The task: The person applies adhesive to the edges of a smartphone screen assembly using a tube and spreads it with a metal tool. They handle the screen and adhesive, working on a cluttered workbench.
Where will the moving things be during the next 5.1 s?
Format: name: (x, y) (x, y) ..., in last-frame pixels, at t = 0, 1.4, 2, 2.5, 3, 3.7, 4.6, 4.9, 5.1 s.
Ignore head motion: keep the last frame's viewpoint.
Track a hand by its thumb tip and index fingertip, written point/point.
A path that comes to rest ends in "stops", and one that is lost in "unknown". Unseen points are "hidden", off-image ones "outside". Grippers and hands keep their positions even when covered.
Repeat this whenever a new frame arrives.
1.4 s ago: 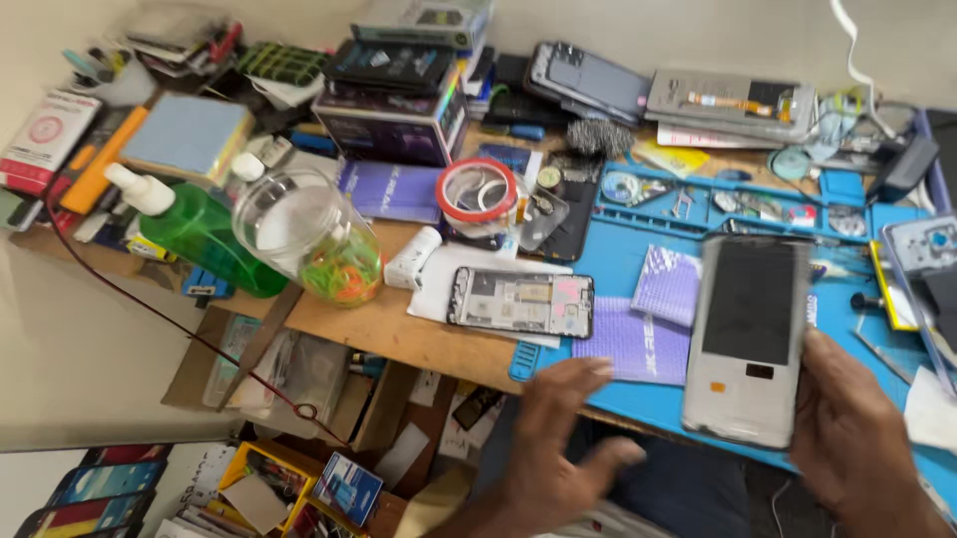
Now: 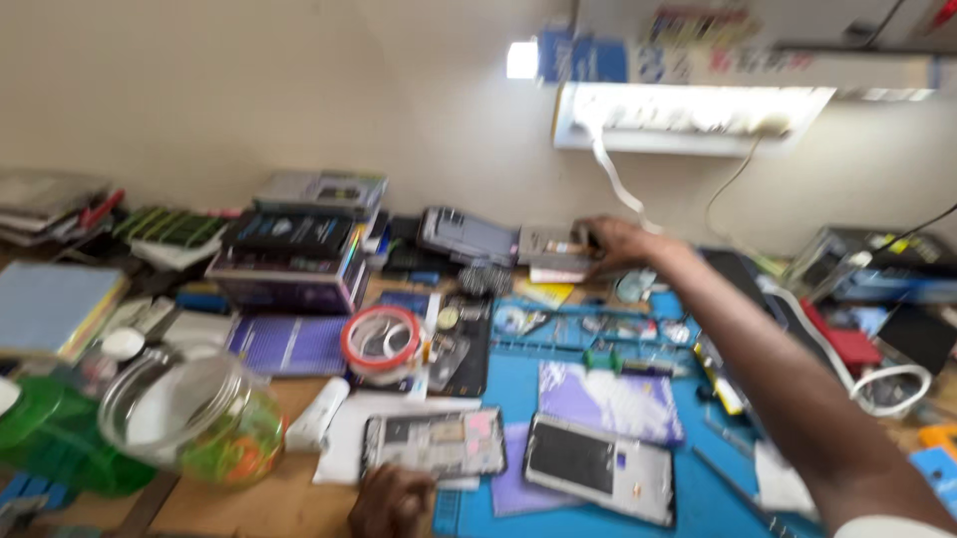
WD replacement screen with orange flex cable: (565, 248) (590, 442) (604, 465) (578, 488) (556, 494) (595, 532) (607, 450) (599, 455) (611, 446)
left hand: (412, 484)/(431, 474) (521, 391)/(535, 390) (495, 385)/(515, 386) (514, 392)/(514, 404) (480, 474)/(549, 431) (516, 485)/(592, 470) (559, 490)/(562, 463) (574, 493)/(567, 463) (595, 532)/(577, 478)
right hand: (572, 286)/(563, 217) (678, 450)/(685, 399) (631, 526)/(615, 484) outside/(595, 495) outside/(597, 464) (619, 491)/(574, 402) (619, 516)/(607, 470) outside/(606, 464) (611, 533)/(611, 460)

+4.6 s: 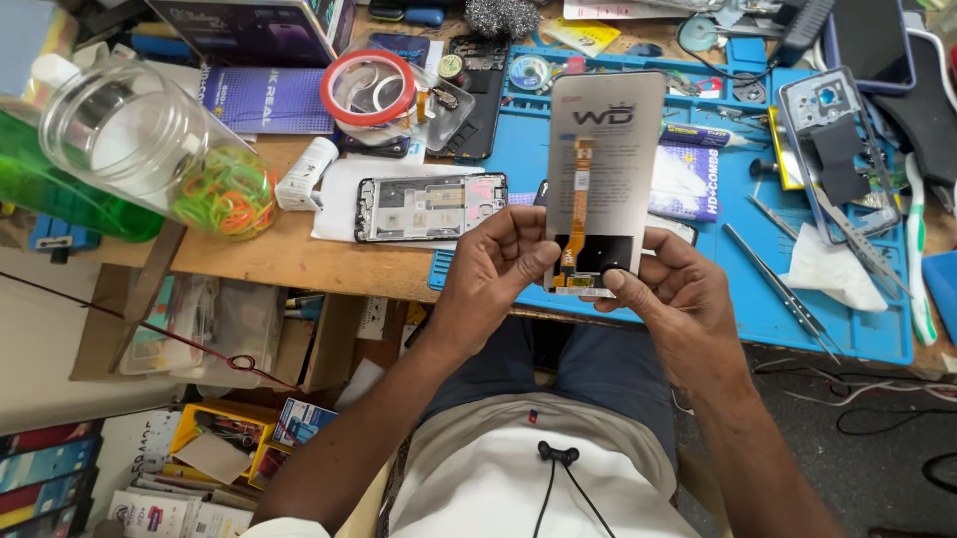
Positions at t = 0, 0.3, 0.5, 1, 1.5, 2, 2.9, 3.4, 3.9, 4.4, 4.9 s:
phone screen assembly with white back and black panel: (628, 226) (628, 226) (628, 226) (628, 226) (628, 226) (628, 226) (628, 226) (605, 229) (605, 220) (609, 219) (644, 206)
WD replacement screen with orange flex cable: (601, 187) (590, 194) (605, 184) (611, 183) (614, 184) (754, 259) (758, 231) (740, 223) (698, 233) (678, 226) (664, 201)
left hand: (548, 244)/(558, 222) (565, 249)/(565, 223) (581, 285)/(573, 237) (582, 283)/(579, 238) (574, 272)/(577, 236) (586, 233)/(593, 189) (530, 277)/(548, 144) (533, 263)/(556, 136) (553, 253)/(557, 115) (578, 244)/(566, 100) (603, 226)/(586, 95)
right hand: (610, 274)/(609, 233) (597, 295)/(610, 227) (599, 288)/(616, 224) (594, 293)/(616, 229) (626, 283)/(631, 230) (842, 265)/(759, 196) (763, 286)/(807, 167) (743, 282)/(787, 164) (701, 286)/(727, 160) (682, 279)/(707, 153) (678, 269)/(709, 131)

